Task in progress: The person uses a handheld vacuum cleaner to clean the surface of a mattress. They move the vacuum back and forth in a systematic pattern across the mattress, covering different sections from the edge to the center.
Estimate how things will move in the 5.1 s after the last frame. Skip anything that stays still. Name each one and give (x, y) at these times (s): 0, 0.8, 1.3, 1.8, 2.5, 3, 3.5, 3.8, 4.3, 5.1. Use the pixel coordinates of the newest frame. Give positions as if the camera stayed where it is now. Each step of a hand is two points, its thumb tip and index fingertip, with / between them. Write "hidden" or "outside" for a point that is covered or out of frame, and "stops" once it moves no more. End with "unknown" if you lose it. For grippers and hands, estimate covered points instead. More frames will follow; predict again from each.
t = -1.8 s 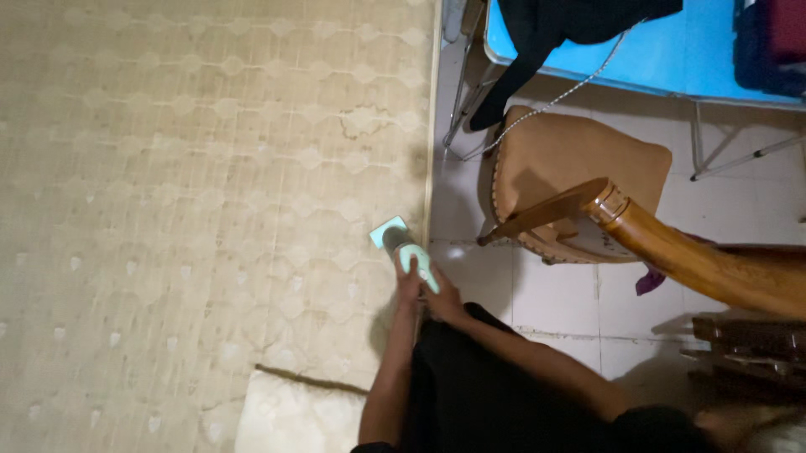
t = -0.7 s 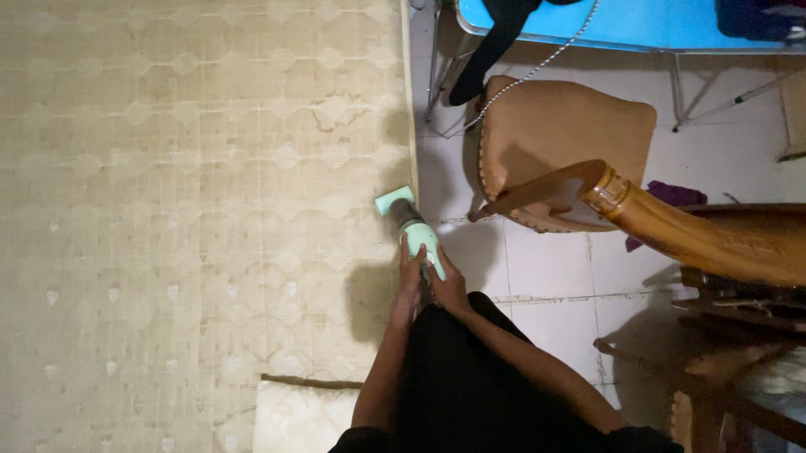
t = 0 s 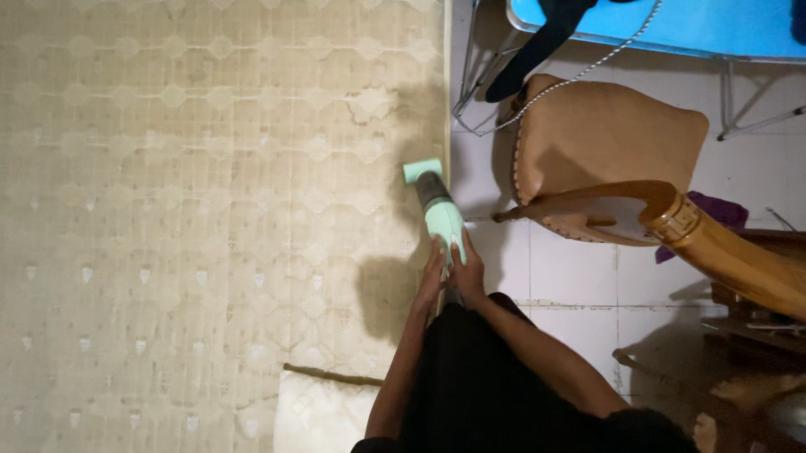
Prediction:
mint green handheld vacuum cleaner: (440, 211) (412, 252) (401, 211) (434, 239) (424, 199) (422, 253) (376, 213) (414, 252) (346, 219) (347, 231)
left hand: (442, 251)/(436, 238) (398, 257)/(427, 253) (409, 254)/(409, 248) (421, 263)/(430, 257) (409, 273)/(416, 266) (419, 285)/(420, 279) (424, 272)/(425, 262) (425, 270)/(423, 262) (398, 260)/(389, 252) (374, 266)/(372, 261)
right hand: (456, 240)/(469, 221) (435, 285)/(440, 259) (419, 237)/(427, 214) (456, 270)/(464, 247) (442, 219)/(447, 198) (449, 271)/(444, 244) (401, 226)/(395, 201) (449, 263)/(439, 240) (372, 230)/(368, 206) (376, 245)/(374, 221)

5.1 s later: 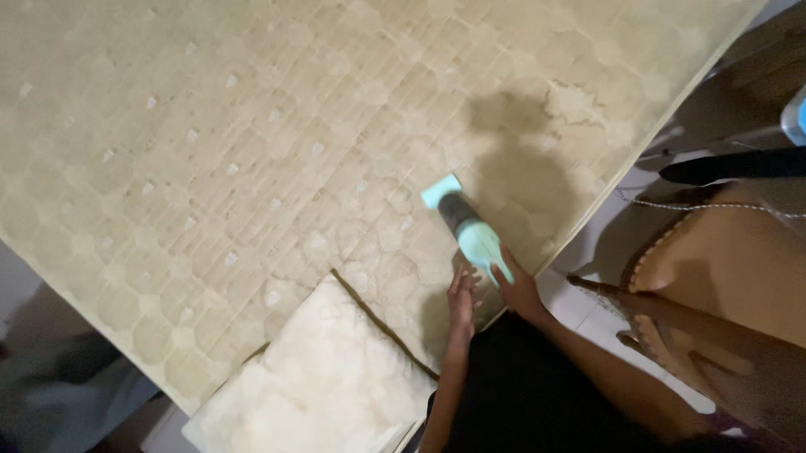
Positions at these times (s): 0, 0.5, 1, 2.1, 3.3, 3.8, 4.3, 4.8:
mint green handheld vacuum cleaner: (472, 234) (435, 167) (462, 215) (485, 227) (500, 226) (469, 137) (503, 223) (484, 131)
left hand: (467, 276)/(464, 266) (459, 273)/(455, 265) (459, 268)/(456, 263) (452, 271)/(453, 267) (453, 272)/(455, 266) (440, 275)/(441, 269) (451, 271)/(451, 266) (442, 269)/(443, 265)
right hand: (492, 266)/(502, 242) (449, 191)/(461, 172) (483, 243)/(492, 220) (504, 251)/(512, 231) (517, 254)/(526, 237) (479, 155)/(492, 142) (517, 249)/(529, 233) (493, 147)/(505, 136)

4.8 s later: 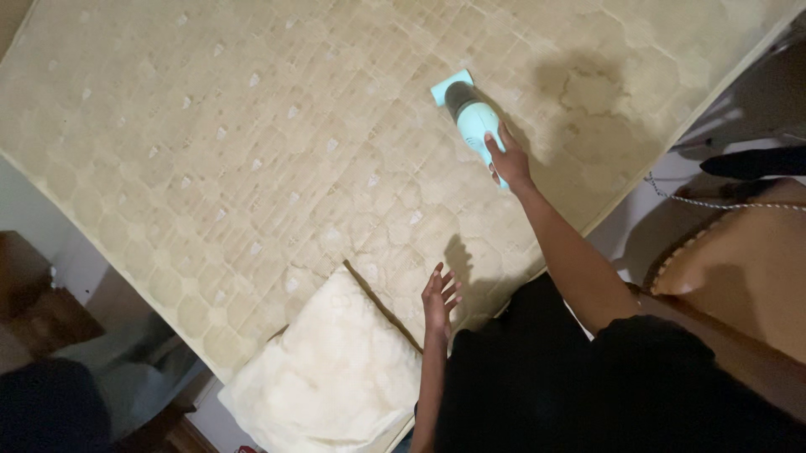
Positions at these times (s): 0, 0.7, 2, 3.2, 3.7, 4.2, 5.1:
mint green handheld vacuum cleaner: (475, 118) (526, 220) (526, 187) (475, 252) (503, 219) (506, 260) (511, 238)
left hand: (437, 273)/(440, 264) (438, 273)/(445, 262) (438, 282)/(444, 270) (481, 292)/(487, 298) (518, 242)/(524, 249) (515, 289)/(528, 313) (520, 272)/(534, 286)
right hand: (485, 136)/(500, 120) (540, 254)/(556, 231) (535, 216)/(554, 199) (538, 297)/(534, 275) (554, 306)/(546, 281) (551, 294)/(536, 276) (555, 252)/(545, 245)

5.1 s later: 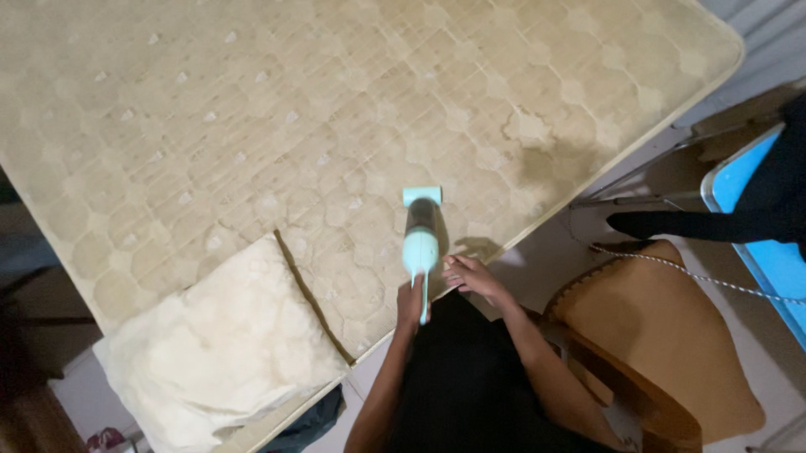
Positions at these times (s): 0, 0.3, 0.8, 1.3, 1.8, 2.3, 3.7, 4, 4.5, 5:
mint green handheld vacuum cleaner: (421, 243) (411, 250) (394, 205) (394, 260) (393, 193) (402, 239) (390, 224) (391, 251) (381, 205) (352, 161)
left hand: (419, 274)/(427, 291) (411, 281)/(422, 298) (398, 226)/(410, 248) (395, 290)/(407, 306) (397, 212)/(406, 233) (405, 263)/(418, 281) (392, 249)/(407, 269) (397, 280)/(408, 296) (386, 223)/(402, 240) (356, 179)/(370, 202)
right hand: (451, 260)/(446, 258) (445, 268)/(440, 265) (452, 264)/(447, 265) (452, 265)/(447, 266) (454, 266)/(451, 267) (450, 270)/(447, 270) (455, 267)/(452, 269) (455, 269)/(453, 271) (459, 267)/(458, 269) (462, 266)/(461, 270)

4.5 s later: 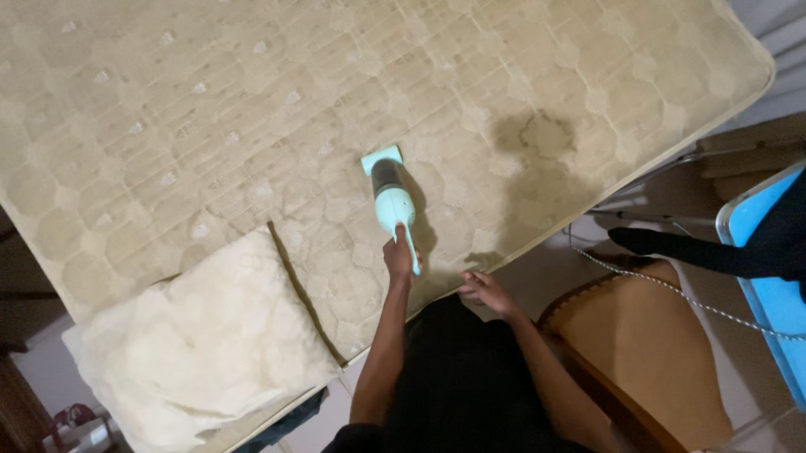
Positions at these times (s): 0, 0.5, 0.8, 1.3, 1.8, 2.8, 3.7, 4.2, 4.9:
mint green handheld vacuum cleaner: (393, 203) (364, 151) (366, 137) (392, 171) (394, 168) (412, 232) (403, 255) (416, 265) (415, 270)
left hand: (397, 224)/(412, 242) (367, 171)/(380, 196) (371, 154)/(383, 183) (397, 200)/(414, 220) (400, 196)/(414, 211) (413, 259)/(427, 279) (408, 280)/(424, 296) (420, 284)/(435, 300) (413, 291)/(423, 313)
right hand: (467, 274)/(463, 273) (469, 272)/(465, 273) (450, 255)/(443, 253) (393, 177)/(411, 156) (397, 174)/(411, 162) (416, 235)/(428, 220) (420, 267)/(421, 287) (431, 283)/(426, 301) (421, 290)/(408, 309)

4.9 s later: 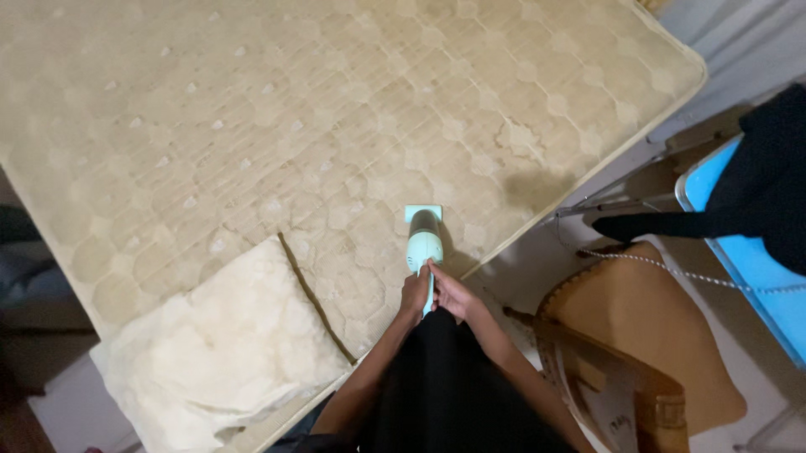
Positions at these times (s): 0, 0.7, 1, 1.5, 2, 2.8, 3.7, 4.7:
mint green handheld vacuum cleaner: (424, 244) (442, 242) (441, 241) (441, 240) (441, 242) (485, 255) (508, 267) (527, 229)
left hand: (425, 262)/(436, 284) (432, 261)/(441, 274) (431, 257)/(437, 273) (430, 257)/(433, 275) (432, 261)/(432, 279) (463, 293)/(462, 278) (482, 308)/(485, 315) (516, 279)/(516, 285)
right hand: (432, 260)/(423, 281) (434, 258)/(423, 265) (433, 255)/(420, 264) (432, 254)/(420, 266) (434, 255)/(420, 270) (467, 270)/(461, 271) (498, 288)/(480, 295) (519, 242)/(505, 258)

